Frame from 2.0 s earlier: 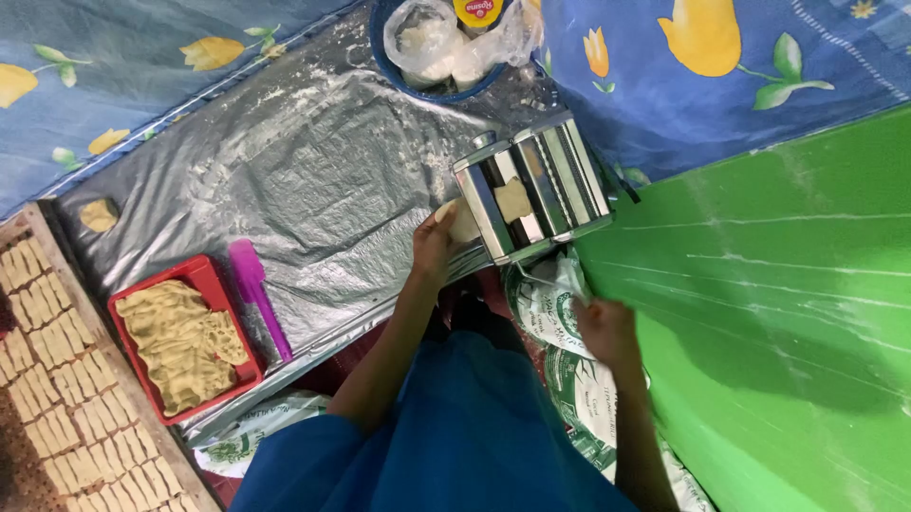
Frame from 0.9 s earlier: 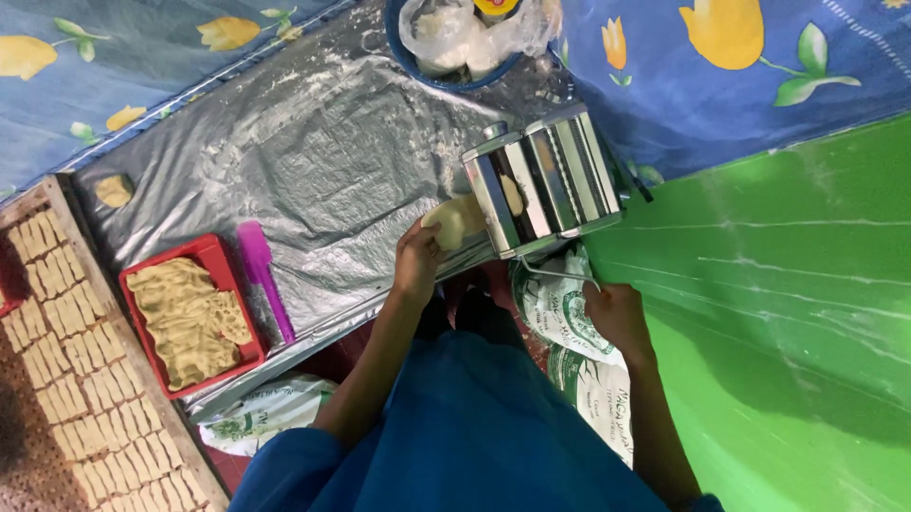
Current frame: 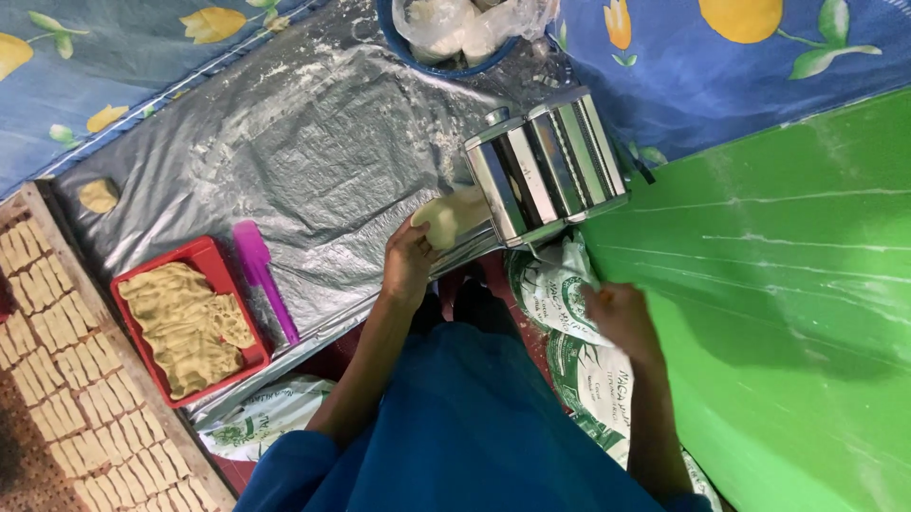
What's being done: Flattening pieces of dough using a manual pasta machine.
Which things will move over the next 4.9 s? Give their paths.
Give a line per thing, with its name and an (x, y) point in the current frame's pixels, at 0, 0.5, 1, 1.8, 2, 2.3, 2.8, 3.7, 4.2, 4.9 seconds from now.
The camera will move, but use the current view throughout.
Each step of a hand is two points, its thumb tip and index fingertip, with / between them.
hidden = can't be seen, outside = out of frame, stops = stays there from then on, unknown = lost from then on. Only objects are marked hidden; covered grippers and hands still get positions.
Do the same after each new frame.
piece of pale dough: (450, 218) (462, 216) (479, 192) (435, 216) (428, 224) (406, 251) (409, 223) (383, 235) (409, 246) (406, 253)
pasta machine crank with orange grip: (568, 273) (531, 273) stops
left hand: (424, 225)/(437, 207) (430, 231)/(443, 214) (438, 208)/(454, 188) (388, 226)/(403, 221) (363, 250)/(389, 236) (320, 273)/(346, 253) (317, 248)/(347, 239) (392, 244)/(411, 224) (411, 258)/(407, 236) (379, 237)/(415, 236)
right hand: (583, 288)/(588, 305) (543, 270)/(566, 273) (524, 204)/(509, 203) (517, 198)/(484, 175) (510, 195)/(474, 173) (500, 184)/(458, 178) (530, 172)/(469, 161) (364, 290)/(371, 218) (426, 237)/(421, 209) (410, 253)/(402, 224)

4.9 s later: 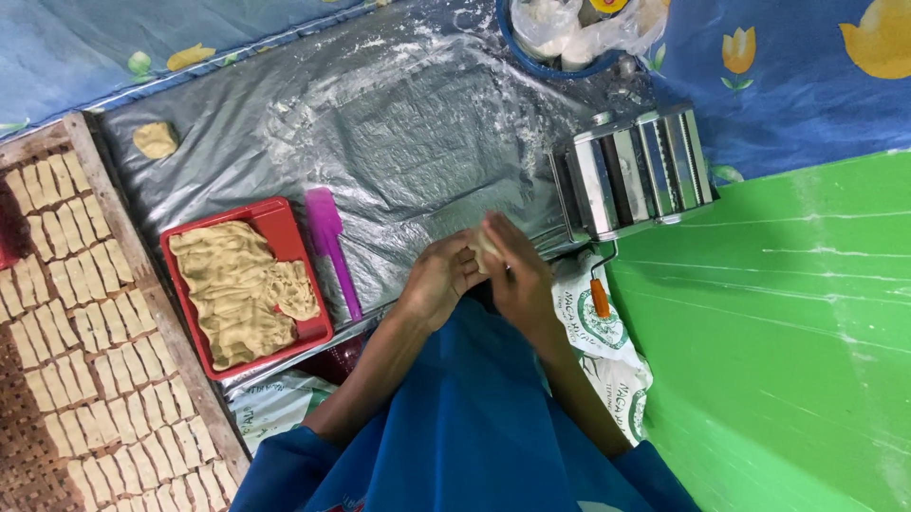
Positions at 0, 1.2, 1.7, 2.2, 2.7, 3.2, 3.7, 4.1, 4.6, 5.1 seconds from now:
piece of pale dough: (485, 250) (476, 234) (476, 231) (463, 221) (463, 211) (465, 217) (479, 223) (479, 224) (485, 232) (471, 223)
left hand: (464, 230)/(490, 236) (470, 247)/(474, 230) (434, 237)/(424, 220) (447, 221)/(460, 215) (455, 219)/(467, 206) (445, 221)/(452, 203) (456, 226)/(457, 215) (463, 224)/(441, 212) (453, 212)/(439, 197) (463, 230)/(473, 213)
right hand: (493, 250)/(491, 221) (519, 223)/(516, 220) (526, 221)/(526, 215) (479, 223)/(493, 216) (454, 260)/(468, 218) (507, 226)/(474, 241) (497, 219)/(481, 200) (494, 226)/(484, 203) (522, 225)/(486, 208) (491, 233)/(491, 198)

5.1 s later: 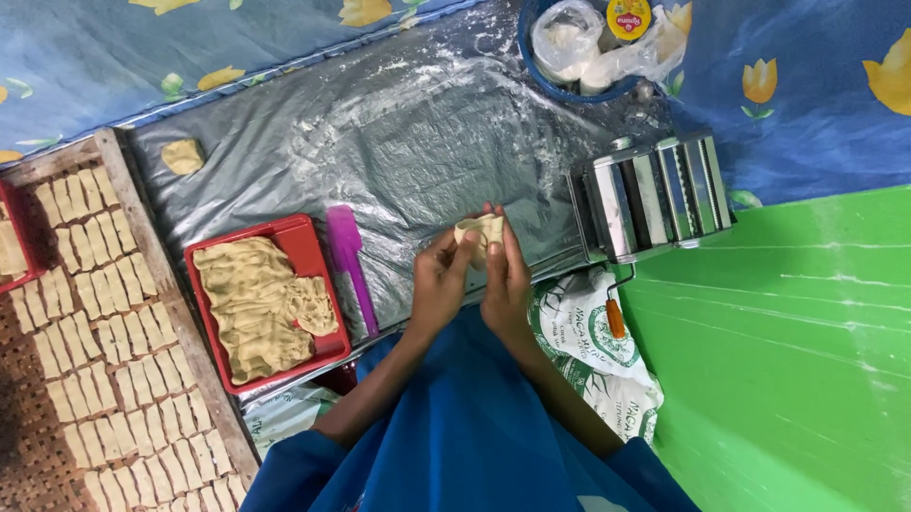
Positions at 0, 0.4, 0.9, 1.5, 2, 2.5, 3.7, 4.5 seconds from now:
piece of pale dough: (480, 233) (465, 232) (476, 233) (485, 226) (457, 243) (472, 249) (470, 249) (495, 234)
left hand: (472, 239)/(481, 223) (475, 239)/(486, 232) (473, 237)/(467, 219) (433, 211)/(445, 185) (385, 194)/(463, 155) (425, 189)/(482, 160) (431, 188)/(481, 192) (477, 231)/(479, 218)
right hand: (499, 244)/(500, 210) (477, 267)/(487, 212) (490, 249)/(490, 236) (490, 243)/(496, 217) (472, 244)/(479, 191) (484, 233)/(494, 173) (480, 251)/(487, 236) (514, 237)/(510, 222)

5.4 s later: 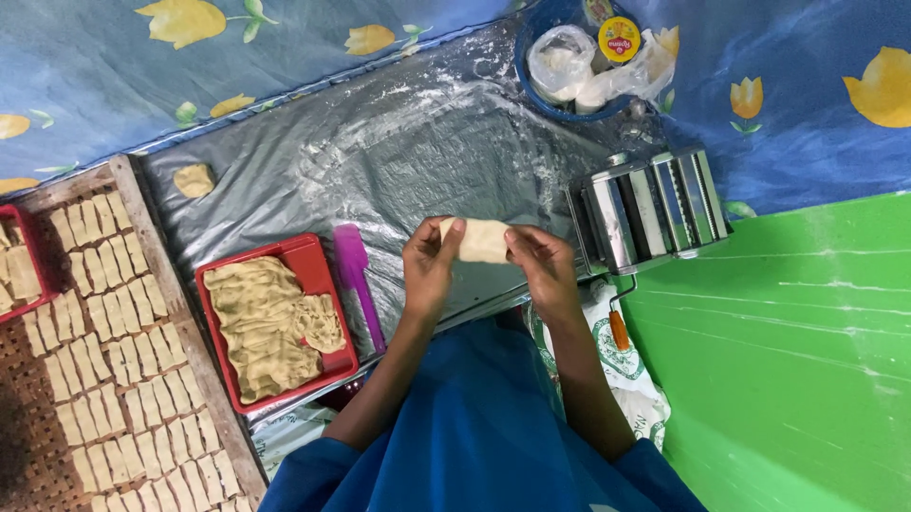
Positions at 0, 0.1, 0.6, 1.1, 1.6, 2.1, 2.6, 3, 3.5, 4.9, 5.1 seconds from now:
piece of pale dough: (477, 240) (478, 242) (475, 235) (470, 237) (471, 237) (475, 247) (506, 228) (548, 242) (579, 226) (569, 209) (569, 211)
left hand: (460, 226)/(463, 225) (466, 230)/(465, 224) (473, 231)/(461, 226) (478, 239)/(475, 221) (479, 242)/(474, 223) (479, 241)/(488, 232) (494, 237)/(500, 218) (540, 233)/(542, 223) (576, 215)/(573, 203) (559, 212)/(563, 199) (560, 206)/(569, 184)
right hand: (510, 234)/(503, 228) (508, 238)/(500, 235) (502, 243)/(508, 213) (498, 242)/(493, 220) (515, 238)/(504, 232) (492, 238)/(488, 210) (509, 241)/(514, 211) (553, 253)/(558, 238) (571, 249)/(570, 233) (578, 218)/(586, 206) (579, 220)/(586, 209)

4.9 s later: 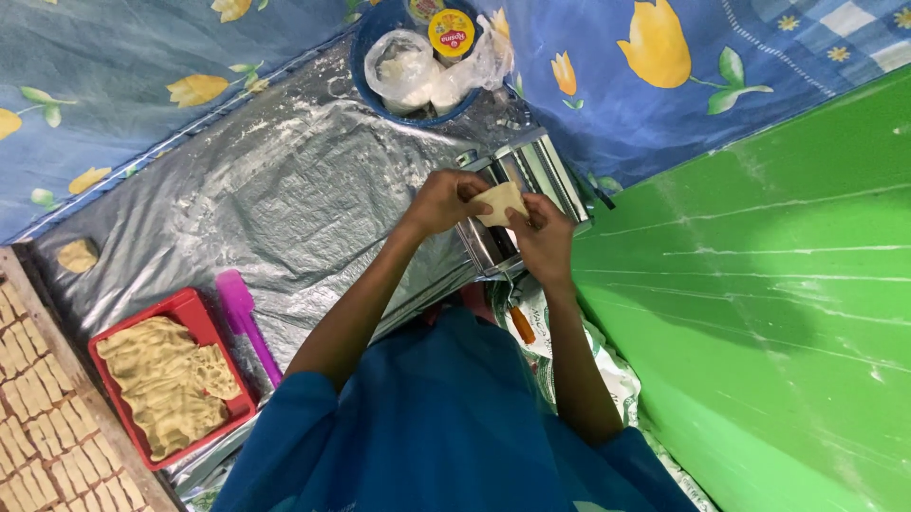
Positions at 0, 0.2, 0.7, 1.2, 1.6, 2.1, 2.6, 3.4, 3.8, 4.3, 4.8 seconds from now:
piece of pale dough: (498, 203) (500, 205) (510, 203) (505, 213) (499, 214) (498, 212) (490, 214) (475, 226) (455, 233) (452, 228) (450, 226)
pasta machine crank with orange grip: (515, 309) (515, 309) (515, 309) (501, 308) (483, 320) (536, 286) (482, 317) (523, 294) (501, 318) (566, 275) (498, 306)
left hand: (488, 210)/(490, 194) (488, 203)/(493, 177) (509, 208)/(529, 174) (505, 206)/(517, 199) (511, 199)/(516, 199) (504, 193)/(516, 186) (444, 223)/(460, 223) (451, 228)/(454, 222) (442, 232)/(447, 227) stops
right hand: (508, 211)/(516, 195) (511, 211)/(518, 197) (511, 209)/(520, 184) (488, 322)/(509, 306) (462, 352)/(471, 360) (546, 287)/(552, 302) (464, 347)/(478, 361) (527, 303)/(527, 304) (479, 351)/(501, 368) (570, 279)/(581, 297) (479, 339)/(498, 355)

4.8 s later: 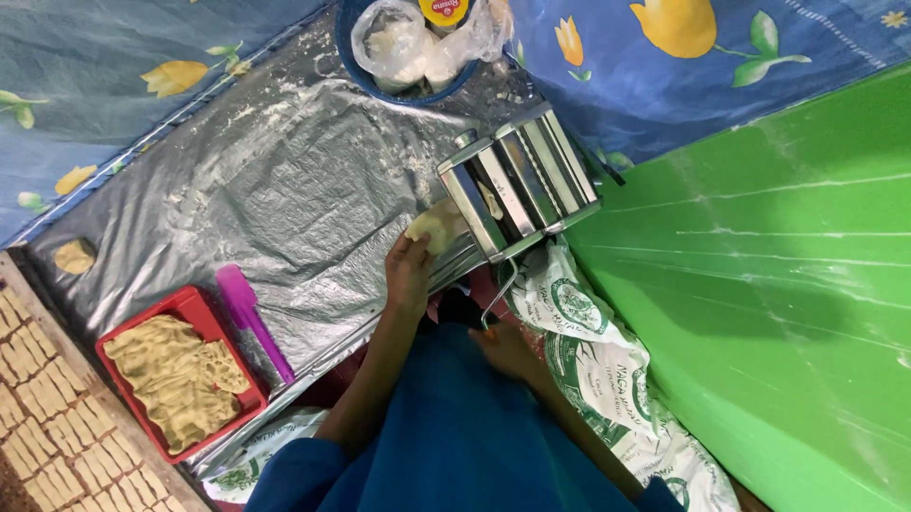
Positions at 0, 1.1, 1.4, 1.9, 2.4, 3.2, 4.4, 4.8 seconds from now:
piece of pale dough: (436, 226) (445, 225) (455, 226) (471, 217) (464, 228) (433, 245) (382, 234) (415, 253)
pasta machine crank with orange grip: (492, 303) (529, 290) (523, 304) (548, 304) stops
left hand: (425, 236)/(428, 223) (423, 242)/(429, 230) (430, 244)/(433, 231) (438, 235)/(446, 223) (407, 248)/(420, 255) (356, 270)/(373, 270) (251, 276)/(254, 277) (342, 253)/(374, 255)
right hand: (474, 336)/(494, 350) (521, 317)/(540, 341) (536, 300)/(548, 293) (504, 215)/(492, 211) (526, 206)/(511, 199) (497, 216)/(474, 213) (518, 173)/(490, 161) (469, 219)/(460, 216)

